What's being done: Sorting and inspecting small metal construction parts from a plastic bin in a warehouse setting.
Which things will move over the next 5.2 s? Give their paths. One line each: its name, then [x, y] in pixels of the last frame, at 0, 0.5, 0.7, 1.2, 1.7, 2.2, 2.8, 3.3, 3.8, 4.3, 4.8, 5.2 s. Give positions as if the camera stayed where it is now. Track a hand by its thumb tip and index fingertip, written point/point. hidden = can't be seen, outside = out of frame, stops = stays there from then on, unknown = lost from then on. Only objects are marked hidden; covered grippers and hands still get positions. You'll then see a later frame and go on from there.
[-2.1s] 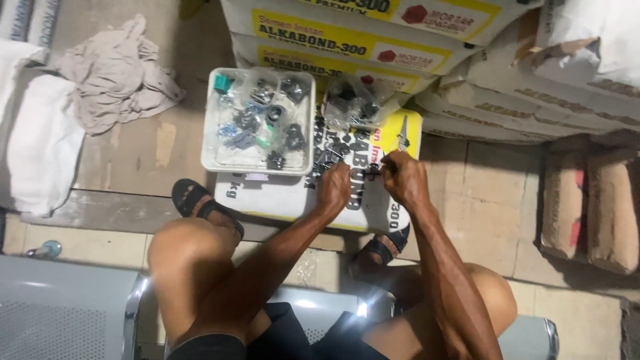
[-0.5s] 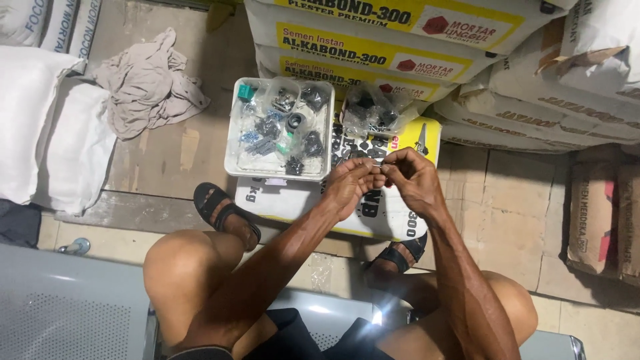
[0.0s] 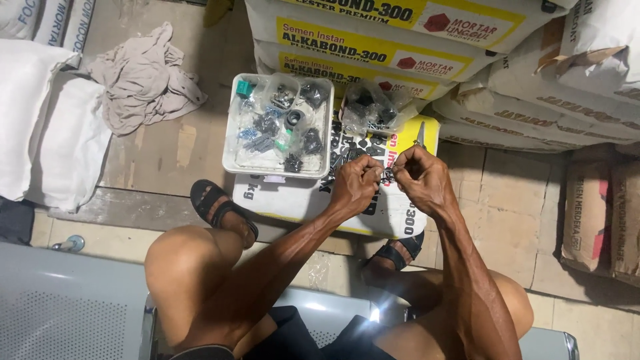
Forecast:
small black clip with metal pin: hidden hidden hidden hidden hidden hidden hidden [379, 169] [378, 168] [381, 179] [390, 182] [401, 194]
left hand: [376, 170]/[382, 170] [372, 165]/[379, 166] [373, 164]/[380, 165] [375, 168]/[381, 166] [369, 165]/[373, 169] [364, 197]/[360, 204] [348, 195]/[349, 199] [375, 164]/[376, 164] [377, 159]/[375, 165] [381, 173]/[380, 173] [383, 178]/[388, 175] [376, 161]/[379, 159]
right hand: [399, 171]/[398, 166] [394, 163]/[392, 157] [398, 172]/[396, 161] [382, 169]/[386, 166] [388, 186]/[393, 182] [396, 177]/[394, 174] [349, 173]/[350, 169] [384, 170]/[382, 172] [378, 173]/[379, 166] [379, 185]/[386, 180] [394, 190]/[396, 191] [399, 198]/[402, 197]

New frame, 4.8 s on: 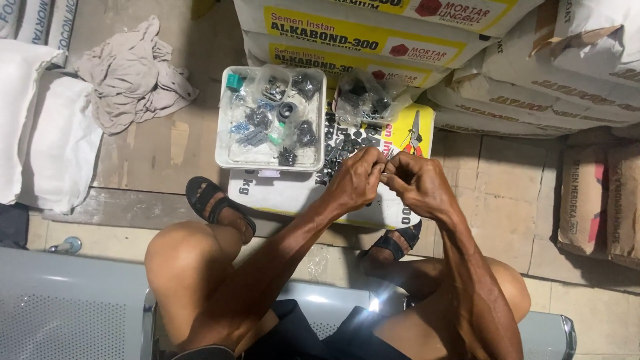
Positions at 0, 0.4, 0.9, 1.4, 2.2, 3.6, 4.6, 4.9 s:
small black clip with metal pin: [385, 172] [397, 184] hidden hidden hidden hidden hidden hidden
small black clip with metal pin: hidden hidden hidden hidden hidden hidden [355, 170] [368, 163]
left hand: [378, 168]/[383, 165] [370, 151]/[373, 149] [353, 181]/[354, 178] [340, 178]/[345, 180] [377, 163]/[378, 174] [375, 169]/[380, 156] [341, 174]/[347, 173] [363, 160]/[364, 162]
right hand: [389, 180]/[391, 180] [395, 187]/[398, 186] [377, 166]/[378, 163] [353, 178]/[355, 164] [384, 174]/[381, 172] [390, 161]/[389, 158] [358, 166]/[358, 166] [372, 162]/[371, 165]

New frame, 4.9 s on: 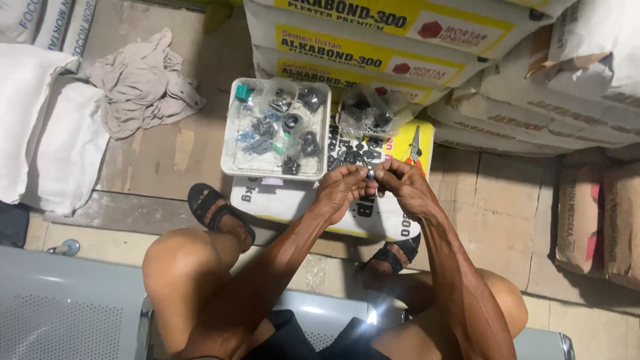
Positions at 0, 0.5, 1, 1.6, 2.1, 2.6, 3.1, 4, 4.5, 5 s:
small black clip with metal pin: hidden hidden hidden hidden hidden [370, 187] [380, 182] [382, 154] [393, 179] [377, 168]
left hand: [366, 170]/[367, 172] [369, 170]/[370, 172] [370, 176]/[372, 173] [366, 200]/[370, 198] [327, 191]/[327, 192] [361, 196]/[364, 194] [364, 178]/[366, 179] [376, 154]/[375, 153] [367, 157]/[370, 156] [371, 165]/[375, 167]
right hand: [375, 172]/[374, 176] [373, 179]/[374, 172] [380, 186]/[379, 183] [374, 176]/[373, 177] [349, 182]/[348, 182] [374, 192]/[374, 190] [386, 187]/[387, 182] [381, 163]/[382, 155] [396, 186]/[397, 181] [380, 170]/[379, 166]

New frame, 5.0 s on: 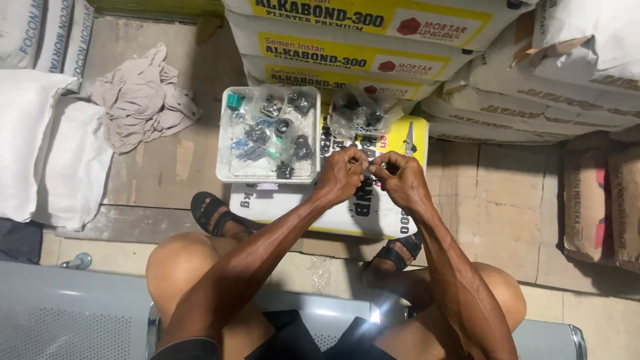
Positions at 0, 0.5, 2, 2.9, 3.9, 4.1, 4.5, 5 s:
small black clip with metal pin: hidden hidden [375, 162] [394, 170] [385, 157] hidden hidden hidden
left hand: [364, 162]/[367, 164] [347, 145]/[351, 140] [371, 158]/[371, 158] [388, 164]/[390, 164] [382, 152]/[386, 151] [358, 146]/[358, 141] [350, 174]/[347, 180] [347, 177]/[346, 181]
right hand: [372, 167]/[371, 163] [370, 181]/[371, 181] [375, 166]/[377, 155] [393, 175]/[394, 173] [387, 162]/[383, 163] [387, 165]/[385, 163] [364, 175]/[367, 174] [363, 179]/[359, 178]

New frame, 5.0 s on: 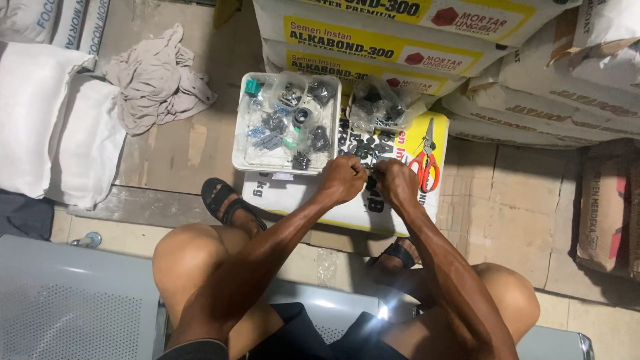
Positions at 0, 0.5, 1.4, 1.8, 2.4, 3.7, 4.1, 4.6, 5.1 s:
small black clip with metal pin: [372, 168] [401, 159] [388, 169] [387, 168] [398, 164] hidden hidden hidden hidden
small black clip with metal pin: hidden hidden hidden hidden hidden hidden [390, 172] [388, 179] [376, 175]
left hand: [363, 173]/[361, 178] [380, 162]/[380, 156] [381, 155]/[379, 150] [380, 156]/[379, 151] [385, 165]/[395, 161] [362, 191]/[354, 197] [372, 193]/[373, 187] [360, 176]/[364, 176] [369, 170]/[369, 163]
right hand: [378, 176]/[374, 174] [406, 159]/[404, 155] [390, 180]/[392, 169] [389, 176]/[390, 168] [395, 171]/[403, 158] [357, 188]/[359, 182] [389, 173]/[393, 174] [387, 187]/[393, 169] [384, 195]/[378, 178]

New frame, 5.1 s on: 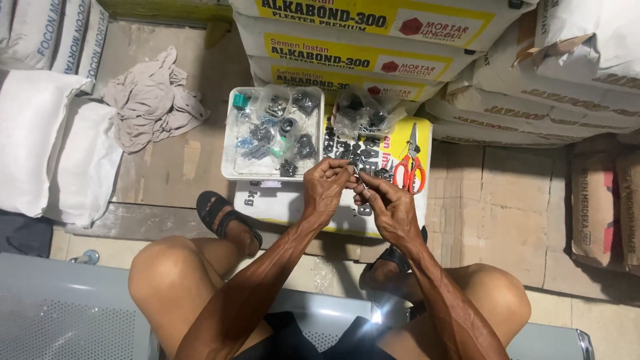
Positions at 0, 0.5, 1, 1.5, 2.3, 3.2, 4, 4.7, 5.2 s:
small black clip with metal pin: [356, 174] [372, 172] [368, 154] hidden hidden hidden hidden hidden hidden
small black clip with metal pin: hidden hidden hidden hidden [376, 168] [363, 175] [378, 166] hidden hidden
left hand: [350, 169]/[350, 163] [361, 176]/[370, 172] [347, 150]/[353, 149] [341, 192]/[340, 194] [359, 178]/[359, 176] [358, 167]/[356, 163] [368, 169]/[374, 165] [354, 193]/[356, 194] [357, 185]/[360, 185]
right hand: [363, 192]/[357, 176] [373, 179]/[372, 166] [368, 153]/[369, 146] [364, 170]/[362, 168] [377, 170]/[373, 166] [372, 183]/[366, 173] [381, 172]/[381, 160] [363, 170]/[362, 166] [374, 187]/[374, 185]

